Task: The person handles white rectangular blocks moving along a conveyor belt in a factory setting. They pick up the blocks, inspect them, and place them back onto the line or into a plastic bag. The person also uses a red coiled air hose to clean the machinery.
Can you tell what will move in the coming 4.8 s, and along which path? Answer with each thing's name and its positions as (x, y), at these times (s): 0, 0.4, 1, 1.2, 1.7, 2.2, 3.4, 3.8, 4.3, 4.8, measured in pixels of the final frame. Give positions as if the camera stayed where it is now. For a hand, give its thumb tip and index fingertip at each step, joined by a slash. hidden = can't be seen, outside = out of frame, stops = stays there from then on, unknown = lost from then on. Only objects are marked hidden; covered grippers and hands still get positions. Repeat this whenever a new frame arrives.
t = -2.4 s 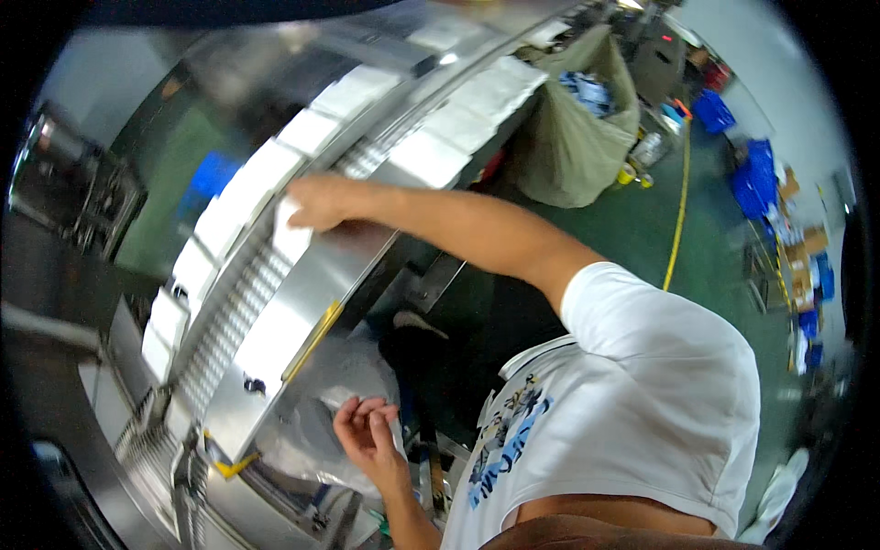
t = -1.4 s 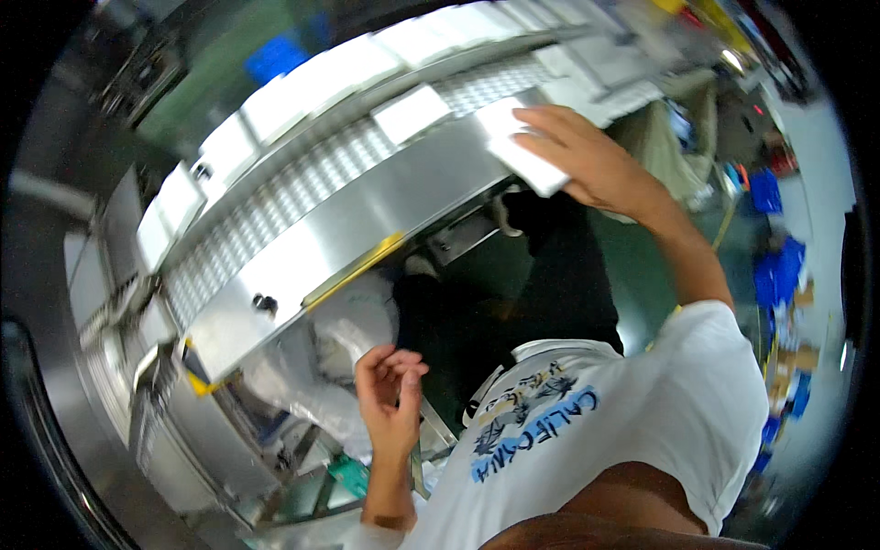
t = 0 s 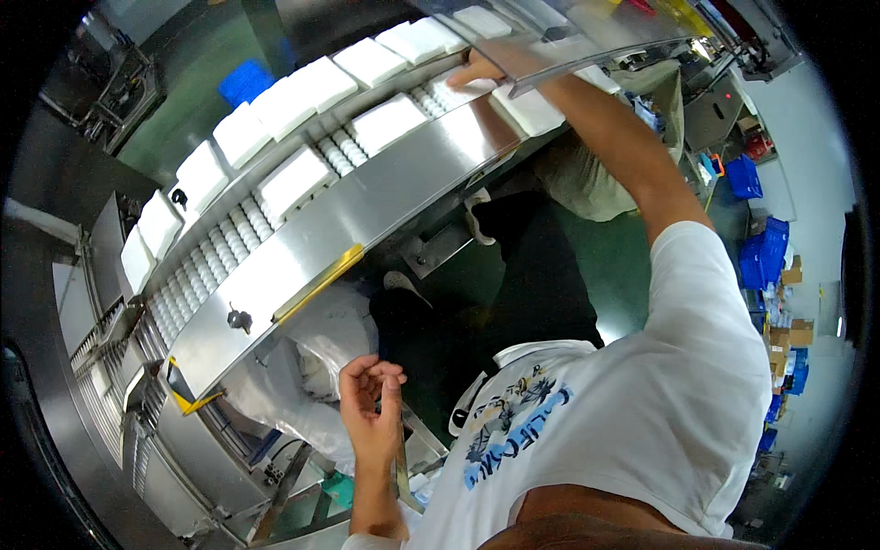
white rectangular block: (529, 110) (529, 110) (529, 110) (519, 110) (432, 81) hidden hidden hidden hidden hidden
crumpled white block: hidden hidden (399, 369) (398, 369) (396, 375) (399, 376) (430, 381) (433, 385) stops
white rectangular block: (568, 93) (568, 93) (568, 93) (568, 93) (568, 93) (568, 93) (568, 93) (555, 103) (491, 67) hidden
left hand: (394, 375)/(376, 359) (398, 377)/(379, 358) (386, 376)/(374, 365) (388, 375)/(372, 359) (388, 382)/(364, 359) (392, 381)/(365, 365) (415, 396)/(399, 374) (424, 393)/(412, 389) (434, 411)/(418, 389) (428, 406)/(408, 390)
right hand: (461, 84)/(487, 75) (496, 53)/(506, 32) (467, 236)/(460, 155) (525, 153)/(509, 88) (429, 63)/(424, 47) (508, 50)/(515, 35) (506, 200)/(499, 142) (555, 126)/(535, 98) (466, 75)/(467, 73) (575, 117)/(560, 70)

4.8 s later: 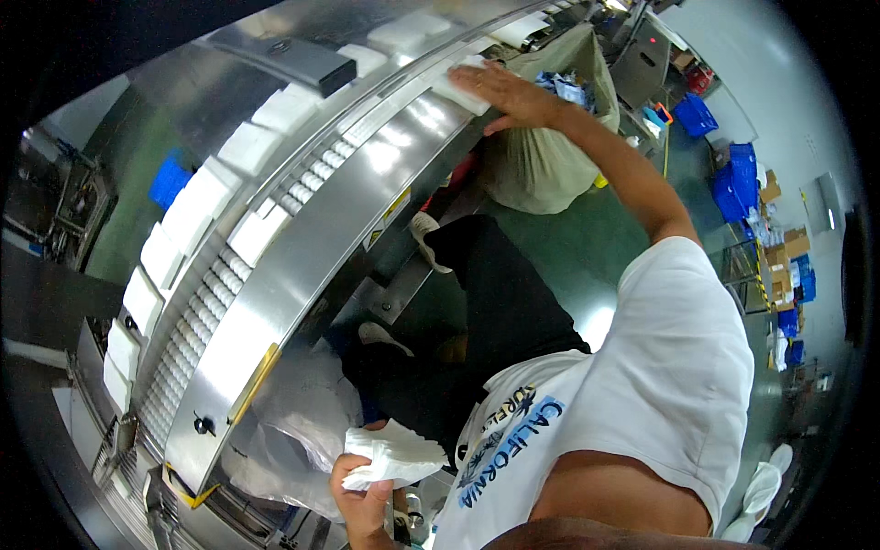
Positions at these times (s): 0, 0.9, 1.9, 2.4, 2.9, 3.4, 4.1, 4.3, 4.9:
white rectangular block: (463, 87) (342, 184) (424, 203) (432, 172) (453, 67) (467, 74) stops
left hand: (388, 475)/(370, 460) (382, 480)/(362, 465) (400, 485)/(384, 465) (403, 479)/(380, 458) (386, 469)/(360, 450) (391, 463)/(369, 444) (396, 458)/(382, 438) (409, 457)/(395, 433) (389, 468)/(370, 449)
right hand: (490, 122)/(456, 78) (366, 182)/(351, 164) (452, 185)/(434, 175) (462, 156)/(441, 148) (454, 70)/(472, 62) (476, 72)/(478, 52) (269, 155)/(221, 113) (184, 277)/(128, 249) (157, 314)/(149, 313)

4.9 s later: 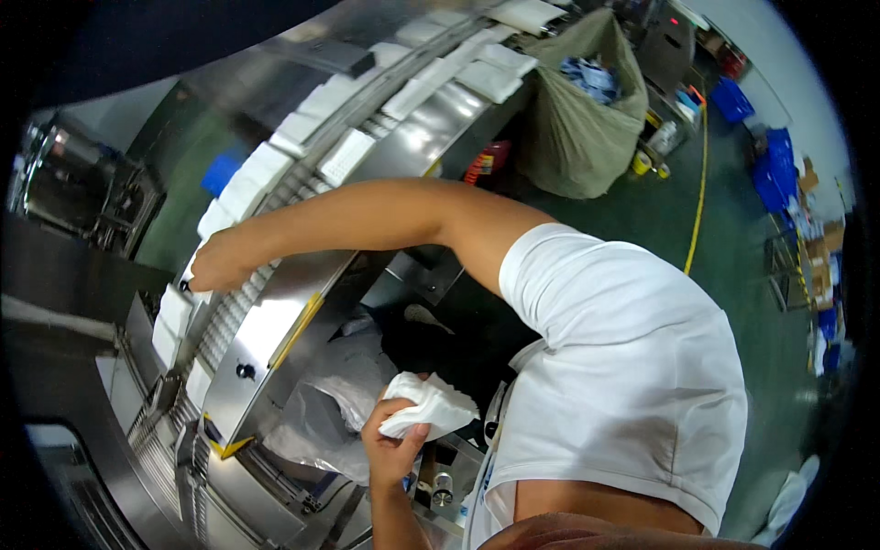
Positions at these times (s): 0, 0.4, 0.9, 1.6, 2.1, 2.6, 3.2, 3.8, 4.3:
crumpled white block: (428, 406) (440, 402) (440, 390) (458, 392) (415, 360) (479, 293) (459, 374) hidden hidden
white rectangular block: (197, 265) (442, 127) (465, 108) (500, 83) stops
left hand: (430, 425)/(415, 407) (445, 420)/(425, 402) (444, 411)/(430, 391) (461, 413)/(449, 393) (414, 370)/(392, 342) (482, 296)/(462, 281) (454, 383)/(443, 381) (350, 417)/(342, 422) (462, 341)/(426, 355)
right hand: (223, 284)/(215, 284) (465, 126)/(429, 115) (501, 114)/(455, 97) (294, 315)/(255, 315) (520, 187)/(497, 147) (499, 303)/(461, 281) (505, 330)/(485, 318) (541, 289)/(528, 278) (554, 214)/(548, 194)

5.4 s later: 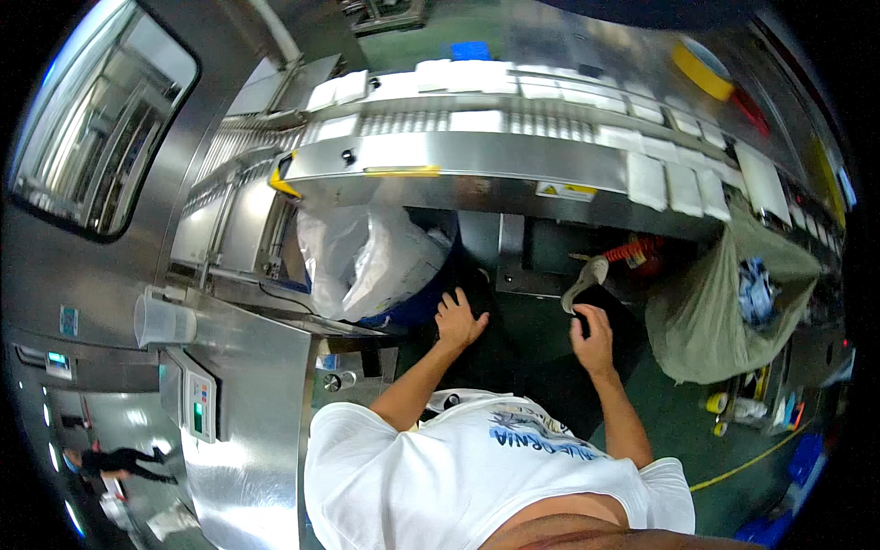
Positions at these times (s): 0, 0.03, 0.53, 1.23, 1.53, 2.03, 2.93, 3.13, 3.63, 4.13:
white rectangular block: (352, 87) (352, 87) (343, 94) (439, 112) (592, 154) (604, 154) stops
white rectangular block: (323, 95) (323, 95) (323, 95) (323, 95) (323, 95) (323, 95) (331, 106) (425, 118) (545, 141) (558, 145)
left hand: (485, 317)/(456, 288) (485, 315)/(455, 287) (468, 297)/(439, 281) (463, 297)/(432, 284) (475, 300)/(445, 283) (472, 300)/(443, 283) (469, 295)/(435, 284) (470, 291)/(438, 279) (474, 291)/(443, 274) (480, 290)/(447, 272)
right hand: (577, 319)/(579, 304) (563, 311)/(564, 295) (347, 110)/(333, 72) (453, 133)/(436, 108) (602, 172)/(594, 144) (538, 171)/(530, 127) (345, 118)/(339, 109) (443, 136)/(424, 112) (545, 168)/(540, 132) (575, 260)/(583, 234)

